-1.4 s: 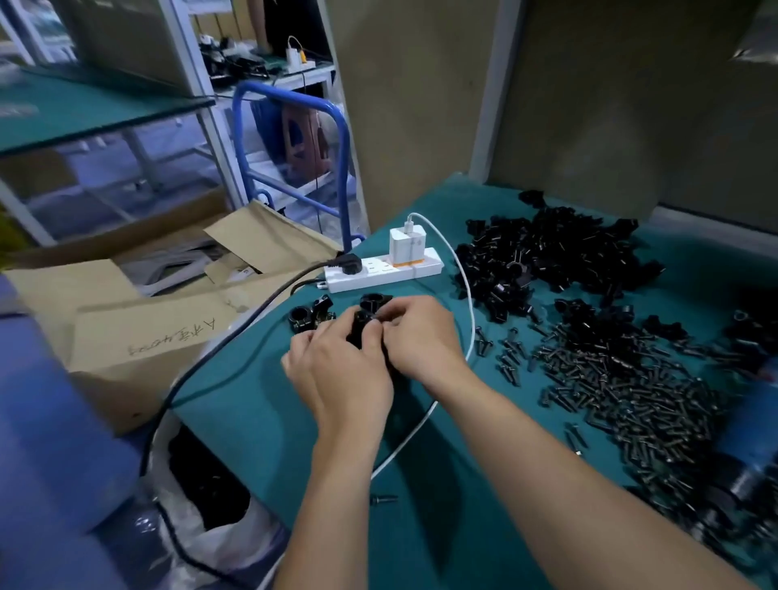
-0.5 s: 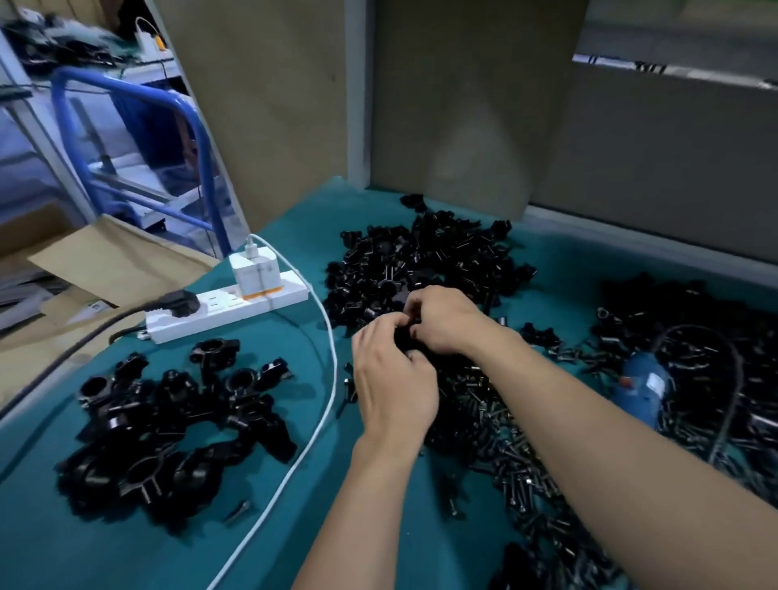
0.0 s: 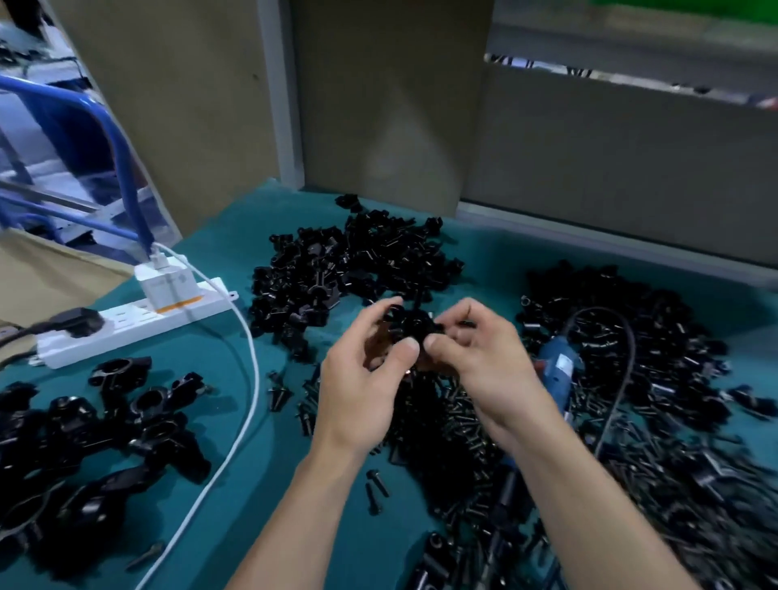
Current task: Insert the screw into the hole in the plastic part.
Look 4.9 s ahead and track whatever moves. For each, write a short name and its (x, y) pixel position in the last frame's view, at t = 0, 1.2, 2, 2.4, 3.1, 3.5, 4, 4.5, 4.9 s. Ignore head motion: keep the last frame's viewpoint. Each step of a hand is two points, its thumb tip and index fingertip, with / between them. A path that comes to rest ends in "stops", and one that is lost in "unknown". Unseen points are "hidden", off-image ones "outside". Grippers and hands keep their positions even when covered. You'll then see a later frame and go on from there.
black plastic clamp body: (411, 326) (523, 402) (552, 369) (554, 416) hidden hidden hidden hidden (512, 413)
small black plastic clamp piece: hidden hidden hidden (609, 387) hidden hidden hidden hidden (531, 390)
left hand: (410, 341)/(399, 297) (510, 396)/(538, 379) (569, 379)/(582, 373) (584, 444)/(602, 431) unknown
right hand: (423, 344)/(435, 336) (523, 415)/(537, 381) (687, 397)/(680, 356) (608, 396)/(625, 376) unknown

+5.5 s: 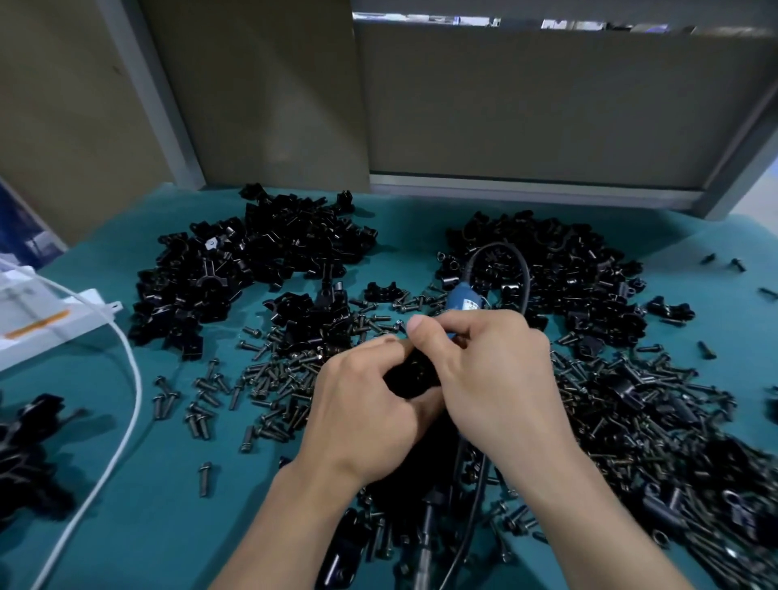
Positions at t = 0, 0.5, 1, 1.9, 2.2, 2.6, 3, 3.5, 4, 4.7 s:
blue electric screwdriver: (459, 304) (459, 304) (459, 304) (459, 304) (459, 304) (454, 357) (521, 432) (515, 385) stops
black plastic clamp body: (411, 375) (414, 370) (381, 360) (401, 333) (395, 336) (311, 363) (250, 334) (286, 340) (293, 347) (362, 374)
small black plastic clamp piece: (419, 361) (415, 351) (391, 337) (404, 315) (402, 320) (315, 345) (260, 321) (295, 326) (302, 335) (368, 358)
metal screw: hidden hidden hidden hidden hidden hidden hidden hidden (396, 410) (394, 363)
left hand: (453, 385)/(450, 368) (417, 365)/(392, 403) (373, 304)/(404, 353) (413, 330)/(422, 307) (402, 322)/(414, 307) (302, 332)/(323, 332) (240, 309)/(267, 304) (276, 313)/(305, 313) (287, 322)/(317, 322) (372, 356)/(386, 347)
right hand: (414, 315)/(415, 353) (429, 344)/(394, 337) (398, 369)/(387, 337) (409, 342)/(428, 316) (396, 348)/(430, 344) (381, 421)/(377, 420) (488, 413)/(458, 404) (396, 415)/(390, 419) (397, 405)/(391, 414) (394, 382)/(400, 357)

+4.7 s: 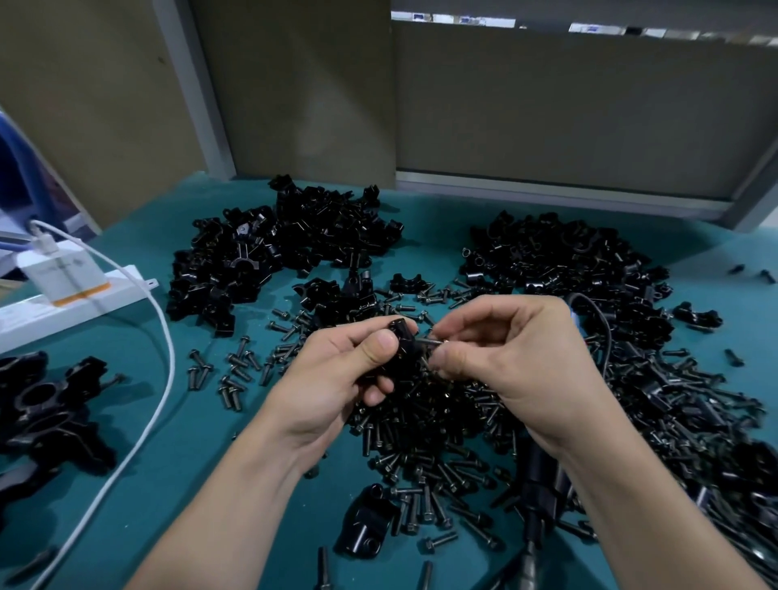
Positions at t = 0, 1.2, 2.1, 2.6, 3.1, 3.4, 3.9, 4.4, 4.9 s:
small black plastic clamp piece: (402, 337) (410, 340) (416, 346) (416, 347) (415, 343) stops
left hand: (409, 334)/(419, 329) (424, 348)/(430, 324) (427, 361)/(426, 324) (425, 368)/(425, 321) (428, 373)/(422, 321) (429, 359)/(429, 319) (425, 361)/(434, 326) (429, 361)/(442, 329) (427, 357)/(436, 325)
right hand: (428, 362)/(435, 337) (423, 318)/(436, 367) (429, 337)/(429, 365) (428, 335)/(428, 364) (425, 333)/(430, 362) (424, 331)/(431, 358) (423, 328)/(436, 377) (425, 338)/(435, 376) (425, 342)/(427, 366)

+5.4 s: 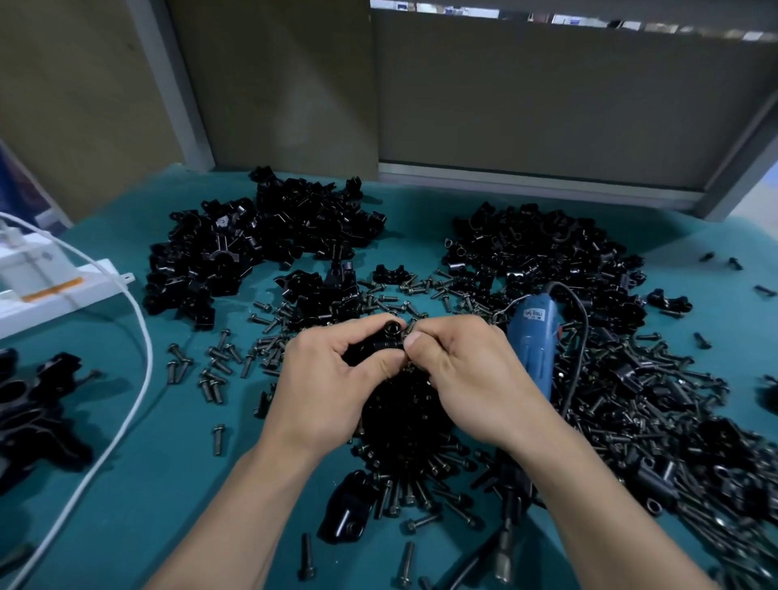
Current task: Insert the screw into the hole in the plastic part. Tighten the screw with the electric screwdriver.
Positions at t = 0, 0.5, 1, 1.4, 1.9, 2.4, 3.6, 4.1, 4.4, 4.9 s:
blue electric screwdriver: (530, 359) (521, 387) (562, 320) (532, 280) (568, 301) (577, 301) (557, 303) (556, 304) (554, 304) (578, 276)
black plastic clamp body: (373, 346) (368, 344) (367, 345) (362, 342) (380, 347) (387, 351) (374, 353) (375, 353) (374, 352) (388, 374)
small black plastic clamp piece: (390, 333) (382, 332) (381, 334) (376, 332) (396, 335) (404, 341) (391, 340) (391, 340) (390, 338) (395, 357)
metal screw: (407, 331) (398, 333) (396, 336) (392, 334) (412, 339) (423, 347) (407, 347) (405, 347) (403, 345) (401, 352)
left hand: (405, 349)/(416, 320) (393, 345)/(381, 311) (394, 346)/(384, 313) (389, 345)/(375, 308) (408, 359)/(396, 314) (420, 364)/(409, 323) (403, 357)/(394, 321) (404, 358)/(407, 323) (402, 354)/(408, 319) (408, 361)/(413, 353)
right hand: (404, 328)/(423, 375) (485, 366)/(533, 372) (570, 262)/(541, 269) (548, 247)/(525, 244) (554, 244)/(552, 250) (546, 260)/(562, 267) (524, 264)/(545, 270) (522, 264)/(544, 270) (520, 264)/(543, 270) (523, 248)/(557, 239)

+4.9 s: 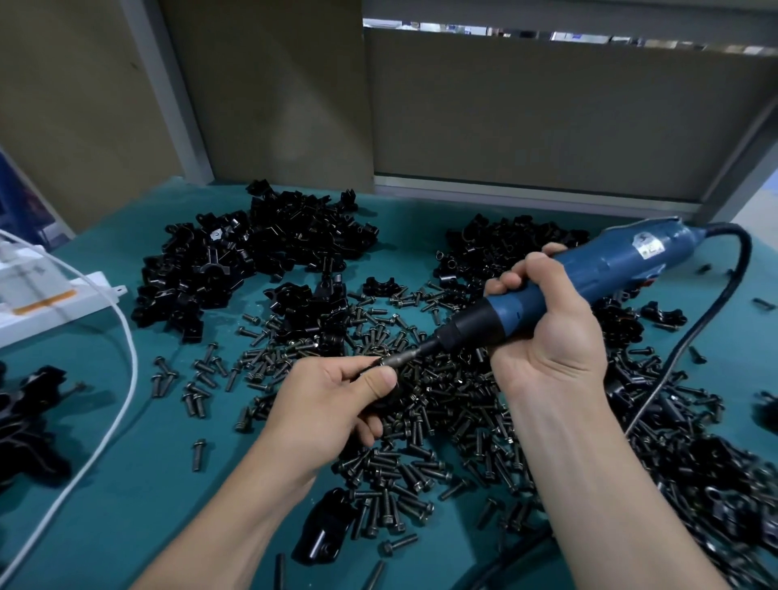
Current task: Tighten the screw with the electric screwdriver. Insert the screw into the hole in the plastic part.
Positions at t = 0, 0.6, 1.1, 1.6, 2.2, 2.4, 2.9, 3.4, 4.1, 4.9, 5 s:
blue electric screwdriver: (559, 290) (553, 302) (495, 320) (516, 333) stops
black plastic clamp body: (371, 387) (345, 359) (342, 351) (337, 351) (325, 347) (319, 344) (342, 348) (342, 356) (357, 345) (364, 353) (364, 357)
small black plastic clamp piece: (378, 370) (354, 349) (348, 336) (335, 337) (318, 328) (308, 328) (335, 336) (335, 345) (349, 331) (363, 338) (365, 344)
metal screw: hidden hidden hidden hidden hidden (445, 425) (450, 349) (422, 307) (397, 336) (393, 345) (391, 347)
left hand: (391, 374)/(397, 365) (337, 331)/(365, 349) (364, 353)/(363, 343) (357, 350)/(357, 333) (334, 323)/(345, 325) (335, 331)/(336, 332) (369, 353)/(367, 332) (371, 368)/(368, 343) (383, 367)/(386, 335) (392, 372)/(396, 348) (394, 377)/(398, 352)
right hand: (506, 260)/(540, 251) (545, 281)/(548, 273) (481, 304)/(497, 330) (476, 403)/(456, 404) (453, 416)/(469, 390) (458, 399)/(467, 390) (462, 344)/(457, 352) (439, 308)/(430, 312) (409, 326)/(406, 326) (398, 340)/(402, 358) (395, 341)/(419, 379)

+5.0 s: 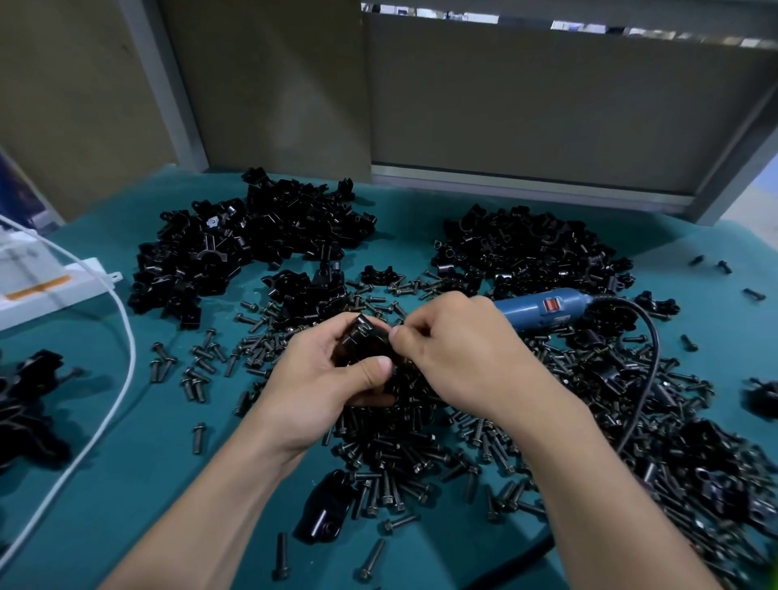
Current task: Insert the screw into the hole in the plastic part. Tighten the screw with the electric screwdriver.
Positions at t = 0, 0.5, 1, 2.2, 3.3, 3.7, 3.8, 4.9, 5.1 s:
blue electric screwdriver: (523, 314) (523, 314) (523, 314) (466, 317) (554, 285) (565, 292) (564, 291) (543, 293) (543, 295)
black plastic clamp body: (362, 343) (371, 350) (360, 344) (310, 323) (344, 334) (371, 352) (370, 350) (354, 354) (353, 355)
small black plastic clamp piece: (363, 330) (369, 337) (358, 332) (312, 311) (347, 323) (375, 341) (375, 340) (361, 345) (360, 345)
metal screw: (389, 333) (387, 333) (380, 334) hidden (376, 340) (402, 348) (404, 350) (381, 357) (380, 357)
left hand: (392, 362)/(396, 338) (391, 375)/(392, 344) (382, 363)/(367, 336) (337, 326)/(322, 321) (372, 337)/(363, 335) (405, 354)/(379, 357) (406, 354)/(382, 356) (390, 364)/(346, 377) (388, 366)/(345, 376)
right hand: (393, 327)/(417, 364) (390, 329)/(398, 356) (382, 318)/(394, 355) (470, 289)/(492, 314) (570, 234)/(562, 253) (576, 242)/(568, 257) (575, 241)/(567, 256) (552, 247)/(545, 258) (549, 249)/(542, 260)

